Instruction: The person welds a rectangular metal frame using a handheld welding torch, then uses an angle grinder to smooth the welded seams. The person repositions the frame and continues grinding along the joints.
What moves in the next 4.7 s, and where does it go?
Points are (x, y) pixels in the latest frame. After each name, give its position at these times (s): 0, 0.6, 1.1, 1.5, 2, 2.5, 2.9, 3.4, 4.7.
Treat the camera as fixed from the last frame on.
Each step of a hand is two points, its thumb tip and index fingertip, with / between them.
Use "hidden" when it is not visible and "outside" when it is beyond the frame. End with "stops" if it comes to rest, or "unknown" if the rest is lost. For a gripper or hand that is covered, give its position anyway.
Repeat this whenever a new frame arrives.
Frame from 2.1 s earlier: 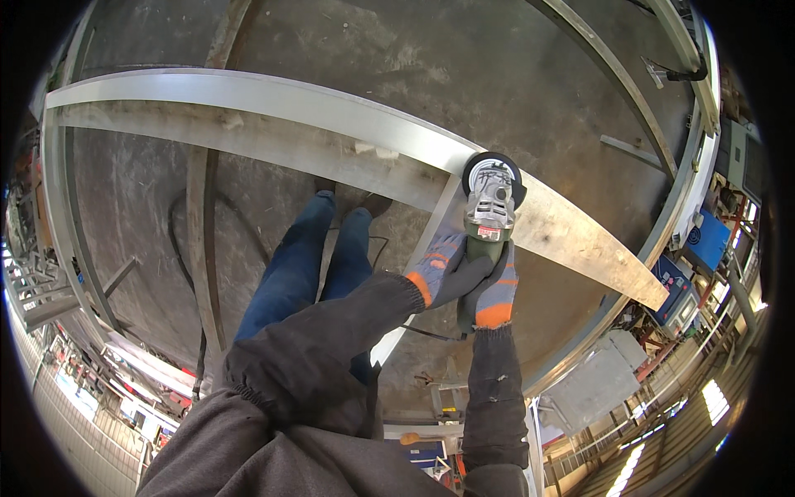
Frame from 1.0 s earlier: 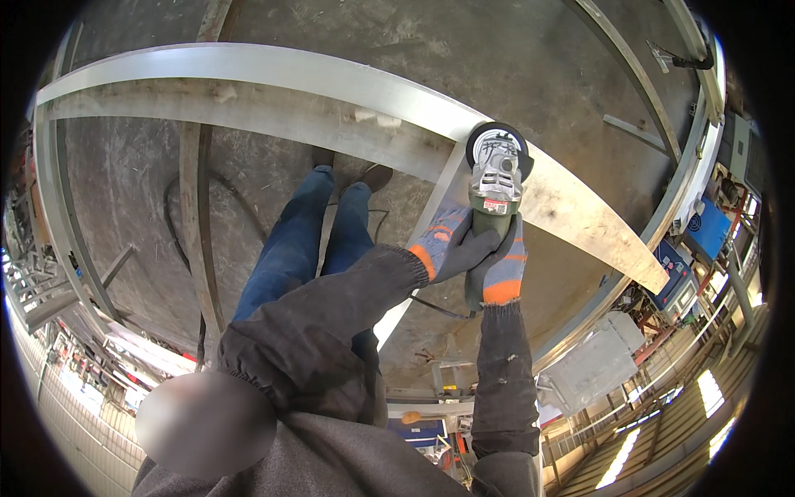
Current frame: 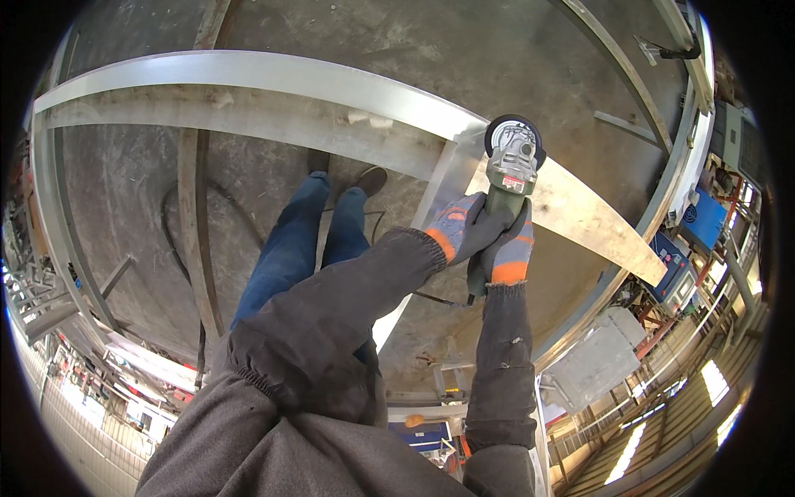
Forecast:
green and silver angle grinder: (509, 183) (503, 181) (492, 184) (508, 182) (516, 178) (504, 182) (504, 183) (467, 197) (478, 203)
left hand: (500, 223)/(494, 211) (500, 221)/(495, 210) (499, 221)/(492, 215) (502, 221)/(488, 214) (505, 217)/(491, 213) (499, 221)/(490, 214) (499, 222)/(489, 216) (472, 243)/(474, 239) (488, 236)/(485, 232)
right hand: (494, 206)/(500, 195) (477, 214)/(496, 197) (479, 214)/(496, 197) (480, 212)/(507, 195) (484, 207)/(507, 193) (472, 214)/(502, 196) (476, 213)/(504, 196) (445, 240)/(457, 210) (463, 224)/(467, 204)

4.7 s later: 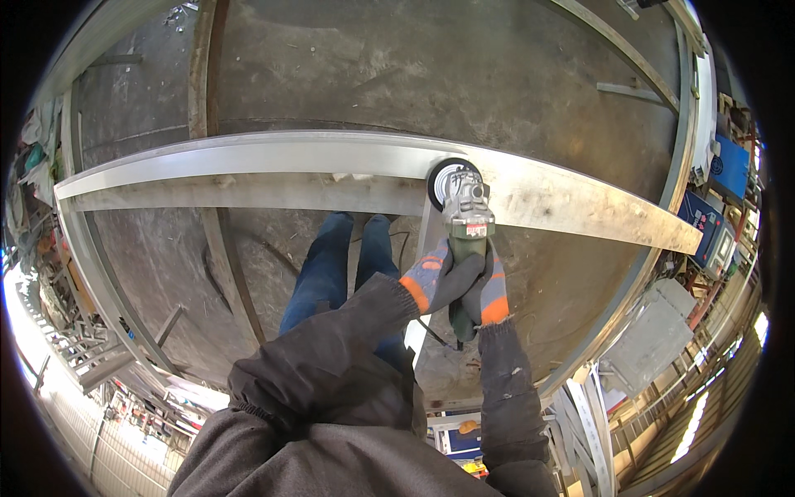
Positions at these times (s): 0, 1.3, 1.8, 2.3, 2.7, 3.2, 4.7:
green and silver angle grinder: (470, 227) (475, 209) (475, 214) (454, 215) (461, 211) (446, 236) (232, 153)
left hand: (481, 260)/(482, 254) (466, 238)/(464, 234) (464, 240)/(463, 236) (450, 252)/(449, 241) (461, 254)/(458, 242) (454, 263)/(449, 253) (159, 301)/(154, 282)
right hand: (458, 251)/(462, 229) (447, 234)/(466, 224) (439, 236)/(465, 225) (438, 253)/(452, 235) (452, 247)/(450, 233) (438, 256)/(451, 243) (227, 187)/(252, 160)

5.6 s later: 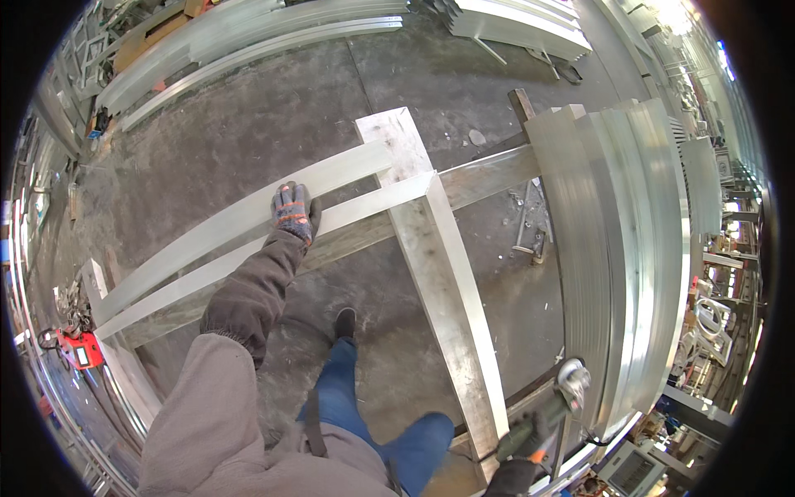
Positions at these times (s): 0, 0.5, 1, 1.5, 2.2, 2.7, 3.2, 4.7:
green and silver angle grinder: (553, 410) (557, 261) (491, 193) (461, 212) (464, 205) (465, 209) (468, 196) (465, 203)
left hand: (312, 203)/(299, 187) (316, 207)/(301, 192) (373, 232)/(360, 220) (483, 231)/(471, 226) (483, 228)/(473, 223) (484, 228)/(476, 222) stops
right hand: (538, 414)/(538, 412) (570, 246)/(550, 243) (486, 223)/(490, 208) (466, 229)/(467, 215) (470, 229)/(473, 210) (467, 232)/(472, 210) (472, 219)/(474, 203) (468, 227)/(470, 209)

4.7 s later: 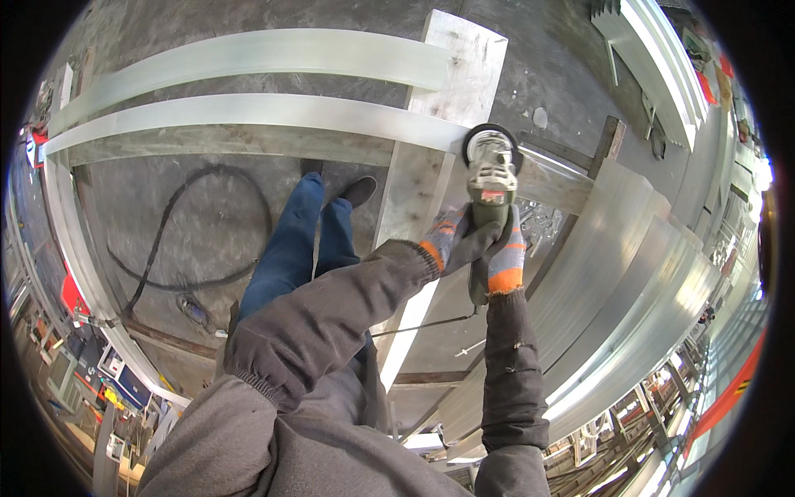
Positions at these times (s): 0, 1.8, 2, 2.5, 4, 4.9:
green and silver angle grinder: (492, 193) (507, 184) (510, 182) (509, 186) (458, 211) (411, 175)
left hand: (495, 233)/(491, 212) (505, 223)/(494, 204) (506, 221)/(496, 201) (506, 226)/(497, 205) (464, 245)/(467, 233) (388, 246)/(384, 226)
right hand: (476, 222)/(492, 201) (485, 212)/(507, 191) (490, 210)/(512, 193) (485, 217)/(509, 198) (449, 236)/(457, 216) (426, 196)/(427, 177)

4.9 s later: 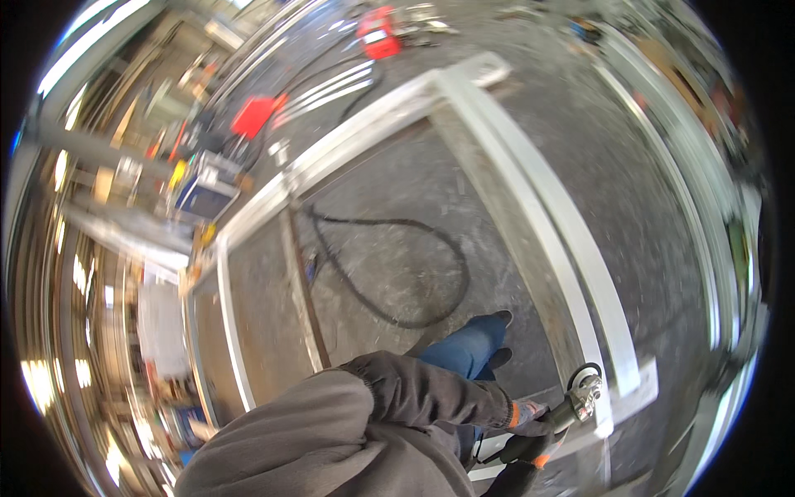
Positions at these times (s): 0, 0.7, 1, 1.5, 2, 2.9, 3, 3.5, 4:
green and silver angle grinder: (565, 411) (503, 174) (482, 100) (472, 84) stops
left hand: (550, 433)/(545, 422) (486, 166)/(500, 184) (480, 103)/(484, 126) (478, 77)/(484, 87) (473, 81)/(478, 84) (469, 78)/(474, 82) stops
right hand: (546, 424)/(553, 416) (508, 199)/(516, 197) (488, 105)/(484, 110) (482, 77)/(476, 88) stops

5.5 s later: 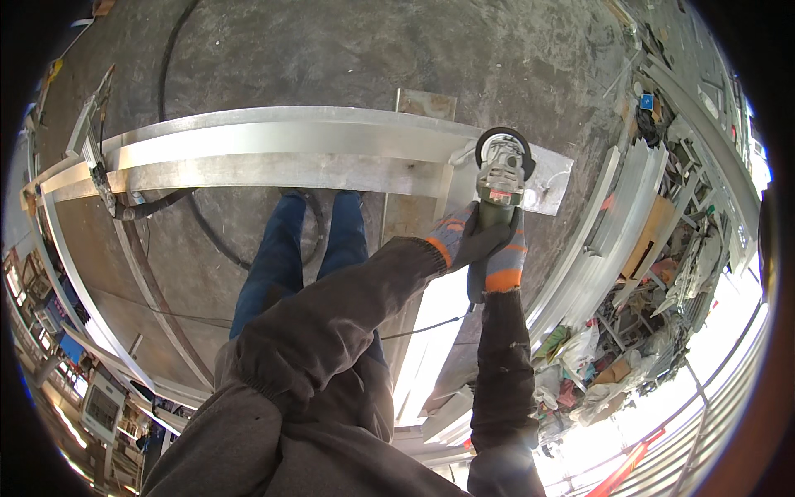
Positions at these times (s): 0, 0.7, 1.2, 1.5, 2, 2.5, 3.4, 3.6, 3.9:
green and silver angle grinder: (499, 193) (481, 232) (468, 213) (462, 214) (459, 228) (470, 214) (482, 206) (478, 200) (482, 199)
left hand: (505, 234)/(501, 215) (487, 273)/(474, 258) (479, 261)/(481, 247) (471, 262)/(473, 244) (471, 255)/(474, 238) (485, 244)/(479, 239) (477, 224)/(469, 220) stops
right hand: (513, 209)/(495, 200) (479, 254)/(471, 240) (462, 244)/(452, 233) (444, 248)/(442, 234) (460, 240)/(454, 231) (466, 233)/(454, 220) (458, 221)/(466, 219) stops

